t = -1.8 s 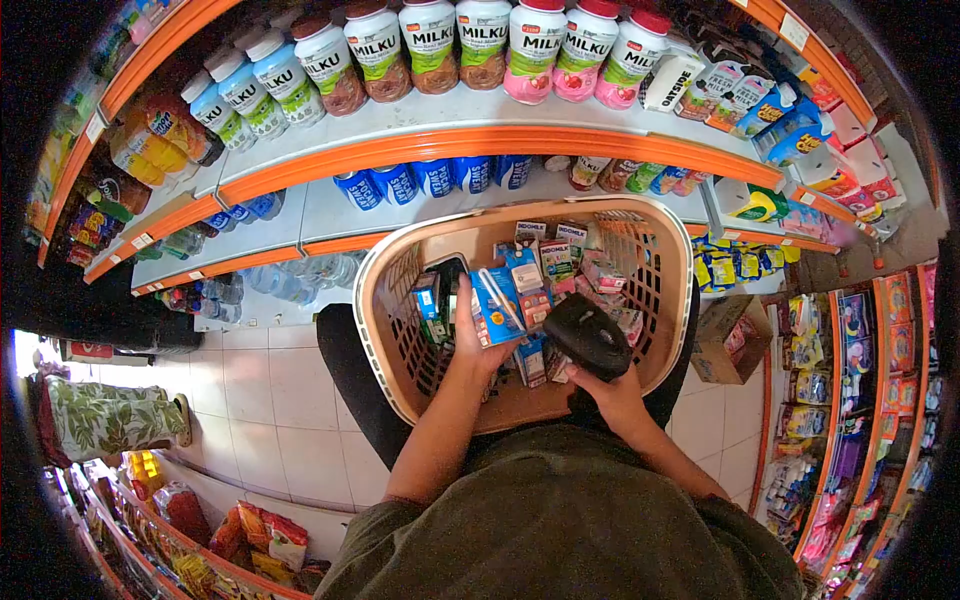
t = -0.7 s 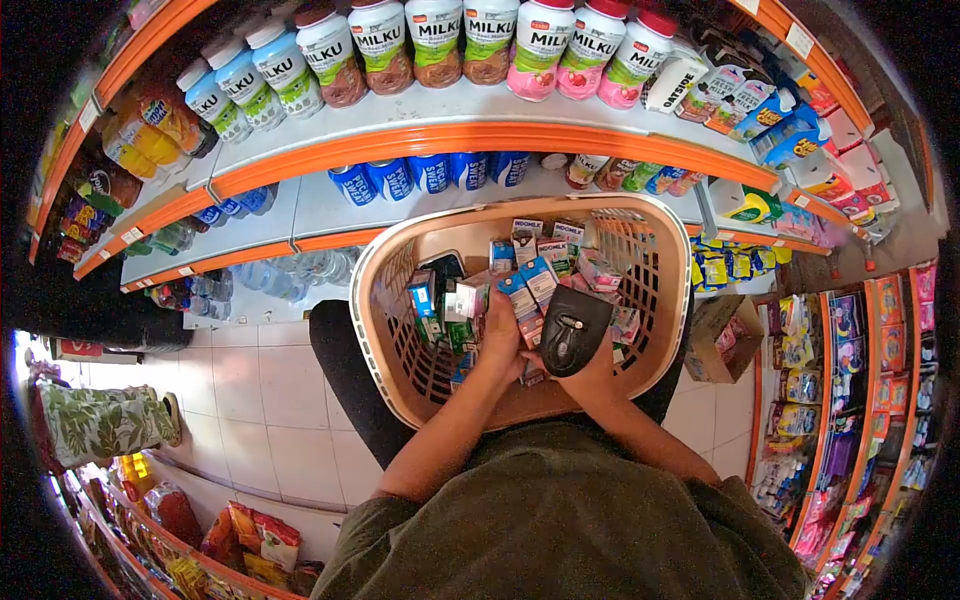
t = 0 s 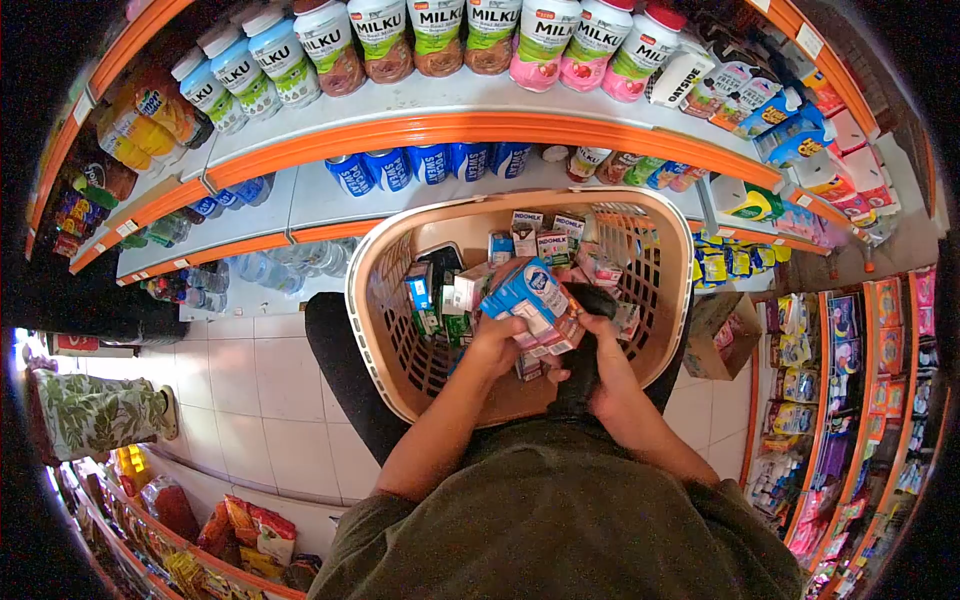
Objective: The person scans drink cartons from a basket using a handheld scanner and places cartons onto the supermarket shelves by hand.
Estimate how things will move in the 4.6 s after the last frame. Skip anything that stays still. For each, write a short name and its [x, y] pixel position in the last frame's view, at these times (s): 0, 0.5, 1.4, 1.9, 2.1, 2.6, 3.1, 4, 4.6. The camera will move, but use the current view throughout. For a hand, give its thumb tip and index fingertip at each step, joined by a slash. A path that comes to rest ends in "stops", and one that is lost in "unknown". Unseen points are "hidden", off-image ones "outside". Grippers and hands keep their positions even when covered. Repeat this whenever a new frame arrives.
black handheld barcode scanner: [585, 337] [570, 335] [547, 347] [565, 363] [563, 363] [559, 364] stops
bunch of blue and brown milk cartons: [533, 304] [502, 283] [507, 283] [562, 299] [593, 308] [639, 423] hidden hidden hidden
left hand: [517, 319]/[532, 283] [507, 279]/[486, 254] [512, 278]/[490, 256] [586, 315]/[542, 284] [619, 328]/[575, 287] [629, 471]/[675, 374] [551, 364]/[539, 313] [526, 342]/[517, 307] [466, 317]/[465, 302]
right hand: [582, 308]/[558, 310] [566, 388]/[581, 324] [554, 398]/[561, 338] [558, 371]/[612, 287] [574, 355]/[638, 282] [635, 445]/[583, 363] unknown

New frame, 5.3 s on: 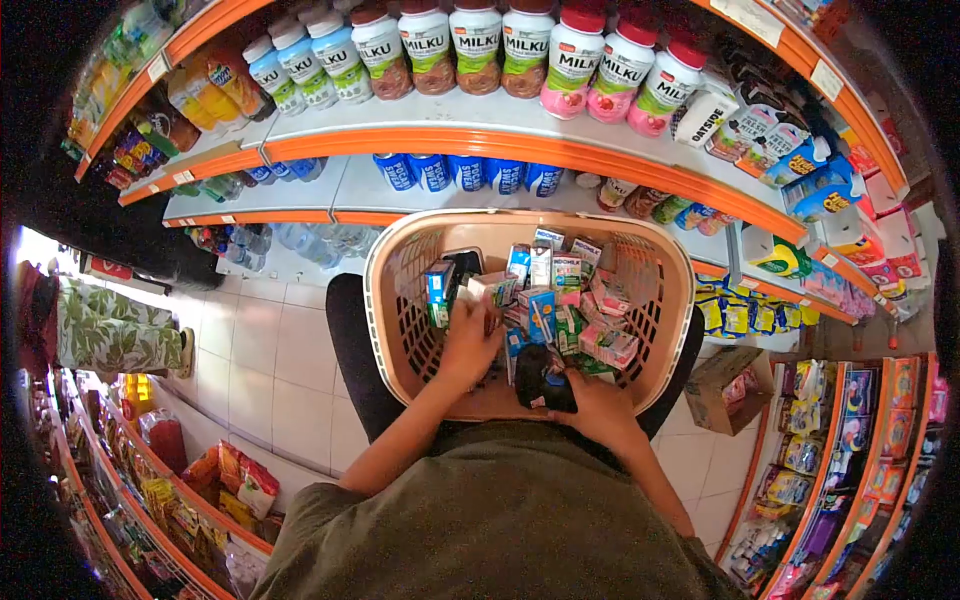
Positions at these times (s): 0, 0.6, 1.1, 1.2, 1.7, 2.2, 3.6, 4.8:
pair of blue and brown milk cartons: [538, 316] [538, 316] [542, 318] [531, 310] [531, 318] [475, 338] hidden hidden
Indomilk Kids chocolate carton: hidden hidden hidden [456, 340] [454, 350] hidden [484, 346] [489, 312]
Indomilk Kids brown carton: [567, 274] [567, 274] [567, 274] [567, 274] [567, 274] [567, 274] hidden [564, 299]
left hand: [501, 327]/[488, 309] [484, 340]/[503, 309] [478, 359]/[481, 335] [468, 361]/[464, 339] [417, 316]/[457, 313] [464, 334]/[474, 317] [459, 320]/[488, 320] [458, 311]/[489, 314]
right hand: [552, 419]/[570, 369] [543, 408]/[558, 352] [552, 318]/[547, 283] [538, 312]/[527, 277] [549, 334]/[543, 305] [487, 394]/[479, 368] [514, 268]/[527, 236] [571, 325]/[591, 272]

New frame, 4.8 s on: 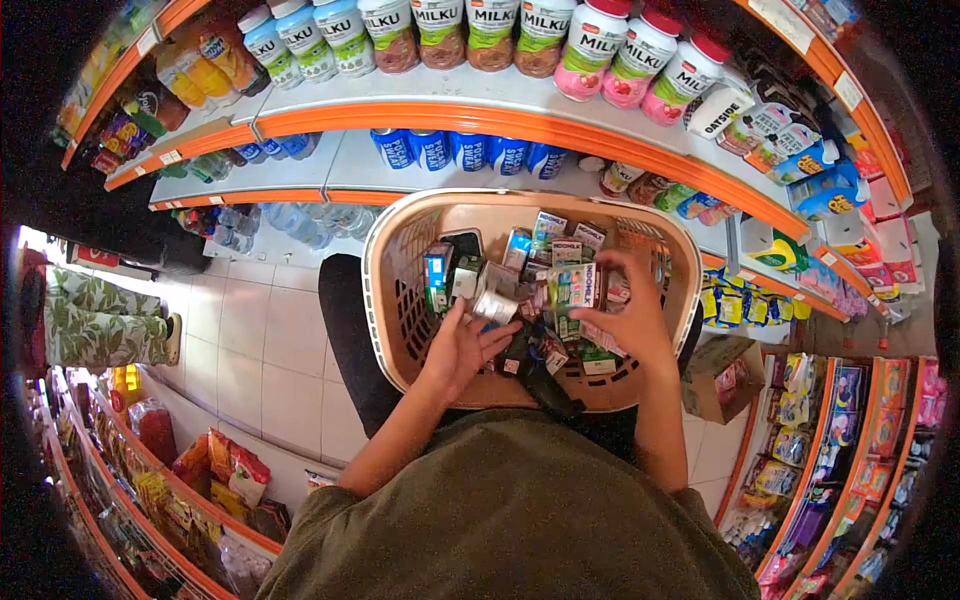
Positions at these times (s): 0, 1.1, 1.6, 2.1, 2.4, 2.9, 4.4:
black handheld barcode scanner: [535, 367] [535, 367] [535, 367] [535, 367] [535, 367] [535, 367] [525, 352]
pair of blue and brown milk cartons: hidden [542, 297] [542, 297] [542, 297] [542, 297] [533, 299] [458, 328]
Indomilk Kids chocolate carton: [494, 297] [452, 343] [450, 342] [447, 339] [452, 330] hidden hidden
Indomilk Kids brown carton: [574, 286] [568, 259] [572, 256] hidden hidden hidden hidden
left hand: [462, 296]/[494, 299] [431, 312]/[476, 316] [428, 318]/[468, 318] [423, 319]/[460, 316] [429, 317]/[458, 309] [488, 337]/[470, 316] [438, 312]/[469, 316]
right hand: [580, 313]/[602, 259] [571, 250]/[586, 220] [563, 269]/[578, 239] [584, 282]/[599, 261] [590, 279]/[607, 256] [545, 303]/[561, 273] [529, 387]/[557, 341]

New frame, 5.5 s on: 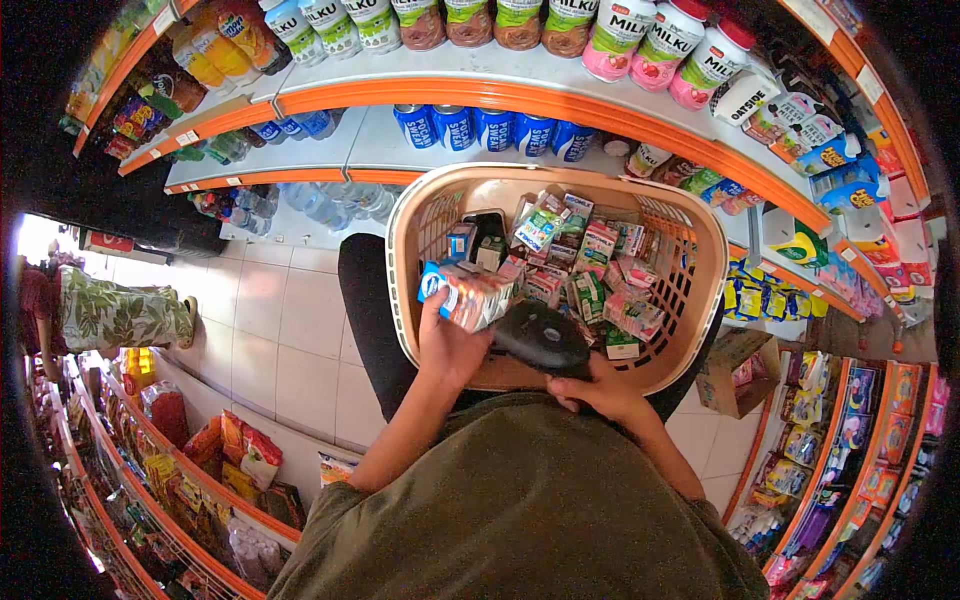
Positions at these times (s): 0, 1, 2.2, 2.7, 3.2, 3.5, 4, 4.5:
black handheld barcode scanner: [543, 340] [540, 361] [551, 340] stops
left hand: [437, 286]/[471, 266] [460, 281]/[477, 279] [541, 294]/[525, 216] [420, 281]/[385, 238] [445, 264]/[395, 220] [445, 263]/[397, 217] [439, 259]/[393, 219] [435, 264]/[395, 223]
right hand: [547, 388]/[549, 382] [565, 391]/[569, 345] unknown

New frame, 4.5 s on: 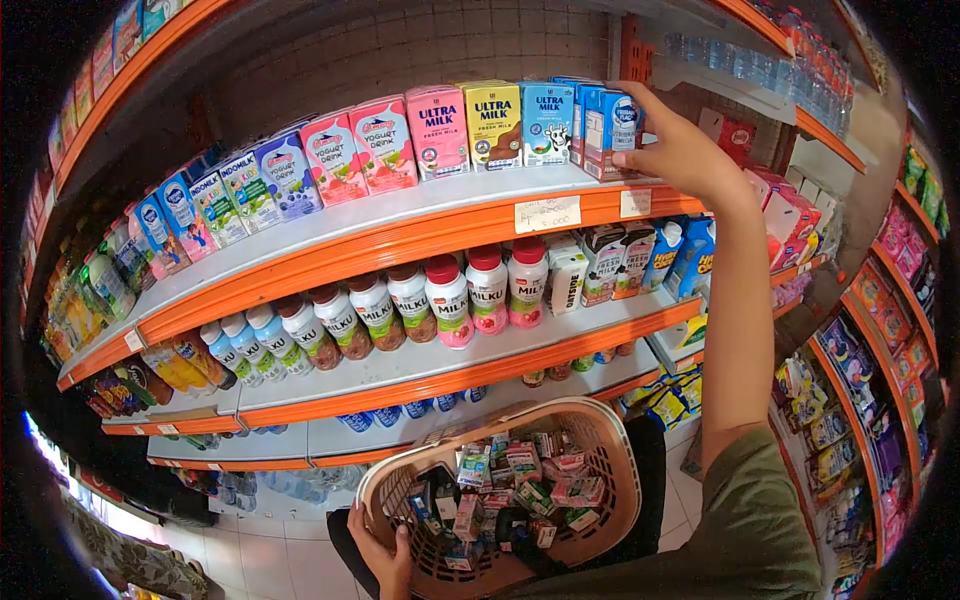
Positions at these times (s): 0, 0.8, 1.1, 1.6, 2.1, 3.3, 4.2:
pair of blue and brown milk cartons: [609, 132] [593, 119] hidden hidden hidden hidden hidden
blue and brown milk carton: [420, 505] [420, 505] [420, 505] [420, 505] [421, 504] [422, 500] [439, 538]
left hand: [400, 526]/[361, 506] [398, 527]/[362, 507] [397, 547]/[375, 536] [477, 528]/[448, 508] [477, 530]/[445, 509] [452, 512]/[431, 495] [404, 529]/[450, 505]
right hand: [620, 159]/[614, 93] [585, 147]/[599, 78] [593, 302]/[607, 254] [522, 560]/[510, 529] [522, 546]/[508, 525] [548, 482]/[545, 450] [532, 551]/[526, 516]

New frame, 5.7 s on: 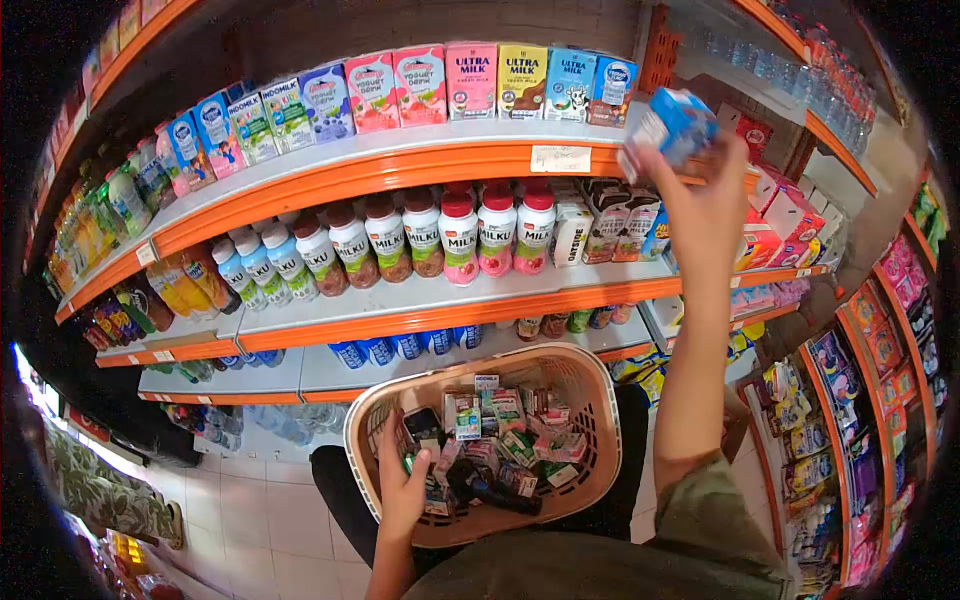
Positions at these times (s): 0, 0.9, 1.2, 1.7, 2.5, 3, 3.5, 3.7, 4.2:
black handheld barcode scanner: [485, 489] [485, 489] [485, 489] [485, 489] [463, 478] [516, 446] [501, 459] [511, 451] [550, 428]
blue and brown milk carton: [669, 132] [617, 94] [615, 93] [611, 88] hidden hidden hidden hidden hidden
blue and brown milk carton: hidden [441, 495] [441, 495] [441, 495] [448, 491] [451, 488] [448, 499] [441, 481] [443, 468]
blue and brown milk carton: hidden hidden hidden hidden hidden [502, 475] [502, 475] [502, 475] [492, 452]
left hand: [431, 451]/[395, 414] [388, 450]/[347, 427] [389, 453]/[352, 431] [390, 451]/[358, 431] [432, 477]/[420, 459] [458, 503]/[426, 472] [450, 507]/[419, 474] [416, 479]/[439, 471] [432, 481]/[446, 468]
right hand: [644, 150]/[697, 137] [598, 106]/[643, 97] [612, 118]/[632, 111] [603, 114]/[623, 104] [480, 491]/[481, 468] [515, 483]/[518, 453] [516, 488]/[521, 449] [521, 480]/[526, 441] [521, 455]/[533, 423]

